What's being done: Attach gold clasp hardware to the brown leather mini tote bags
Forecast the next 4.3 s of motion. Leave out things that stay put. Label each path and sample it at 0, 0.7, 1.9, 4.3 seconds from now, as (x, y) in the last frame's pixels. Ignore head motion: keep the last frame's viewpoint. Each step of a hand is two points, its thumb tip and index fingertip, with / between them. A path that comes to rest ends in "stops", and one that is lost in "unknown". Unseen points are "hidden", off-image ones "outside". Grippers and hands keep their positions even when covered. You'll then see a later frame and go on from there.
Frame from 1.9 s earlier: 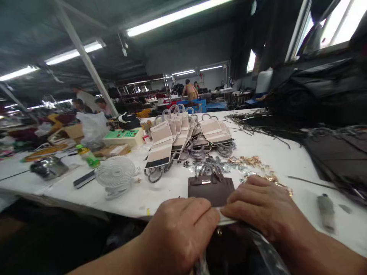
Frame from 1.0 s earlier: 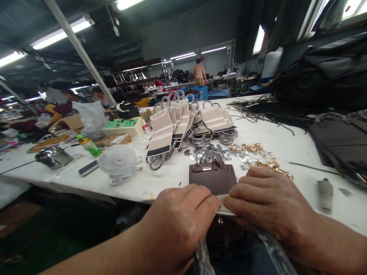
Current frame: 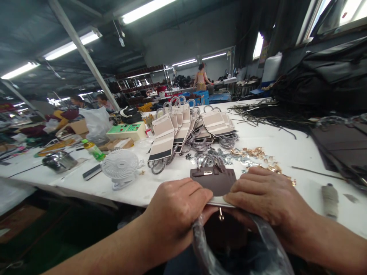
unfolded brown leather bag panel with beige lining and handles: (220, 202) (220, 210) (226, 217) (206, 194)
left hand: (212, 206)/(216, 202) (206, 223)/(214, 218) (217, 221)/(215, 226) (214, 218)/(193, 165)
right hand: (228, 208)/(233, 212) (225, 209)/(228, 214) (233, 222)/(227, 220) unknown

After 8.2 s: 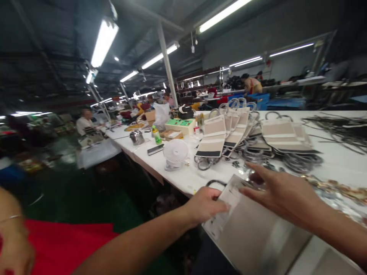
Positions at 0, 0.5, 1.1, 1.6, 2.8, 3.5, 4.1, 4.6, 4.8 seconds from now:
unfolded brown leather bag panel with beige lining and handles: (275, 241) (276, 253) (265, 238) (268, 243) (270, 245) (265, 243) stops
left hand: (234, 212)/(234, 208) (237, 210)/(237, 210) (232, 202)/(234, 204) (232, 202)/(233, 206) (232, 201)/(233, 206) (233, 200)/(233, 204) (234, 204)/(235, 206) stops
right hand: (244, 188)/(244, 169) (239, 203)/(235, 176) (235, 197)/(237, 178) (237, 198)/(236, 181) stops

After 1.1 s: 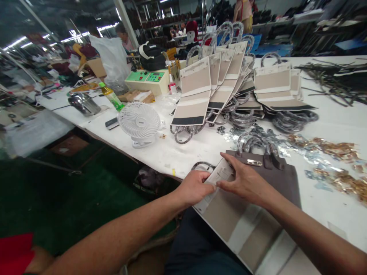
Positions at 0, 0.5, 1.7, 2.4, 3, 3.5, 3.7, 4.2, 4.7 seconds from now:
unfolded brown leather bag panel with beige lining and handles: (255, 231) (257, 232) (259, 234) (256, 237) (257, 233) (258, 236) (258, 234) (273, 238) outside
left hand: (216, 190)/(218, 189) (216, 186)/(216, 190) (215, 184)/(216, 188) (217, 187)/(217, 189) (218, 190)/(218, 188) (220, 190)/(219, 189) (219, 190)/(219, 189) (221, 199)/(229, 192) (262, 239)/(264, 221)
right hand: (219, 180)/(222, 153) (220, 179)/(220, 156) (222, 179)/(221, 157) (218, 183)/(221, 157) (219, 181)/(221, 157) (221, 181)/(221, 158) (220, 182)/(220, 158) (231, 183)/(232, 152) (286, 224)/(311, 191)

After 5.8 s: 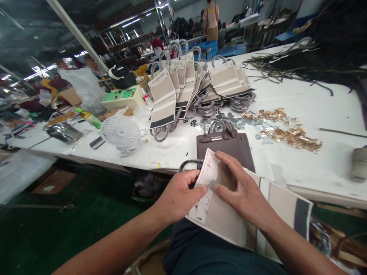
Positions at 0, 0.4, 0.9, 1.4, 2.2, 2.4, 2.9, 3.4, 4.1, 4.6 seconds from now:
unfolded brown leather bag panel with beige lining and handles: (249, 214) (248, 217) (243, 211) (243, 211) (249, 216) (250, 213) (252, 222) (251, 221) (249, 217) (247, 215)
left hand: (212, 190)/(216, 183) (210, 188)/(215, 184) (207, 187)/(213, 185) (207, 187)/(213, 183) (216, 195)/(218, 192) (212, 194)/(213, 194) (214, 197)/(213, 198) (215, 193)/(213, 198) (215, 191)/(216, 199) (218, 198)/(219, 200)
right hand: (217, 185)/(214, 155) (214, 181)/(213, 156) (211, 180)/(207, 149) (211, 178)/(207, 148) (215, 185)/(212, 150) (215, 185)/(211, 153) (217, 189)/(212, 157) (219, 188)/(213, 160) (223, 191)/(213, 162) (221, 194)/(212, 164)

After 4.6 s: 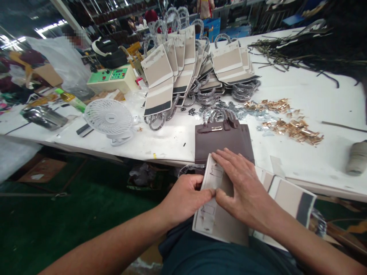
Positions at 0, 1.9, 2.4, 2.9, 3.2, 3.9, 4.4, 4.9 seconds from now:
unfolded brown leather bag panel with beige lining and handles: (249, 210) (286, 252) hidden (202, 186) (208, 175) (230, 166) (234, 159) (234, 158)
left hand: (218, 192)/(219, 194) (220, 201)/(235, 203) unknown

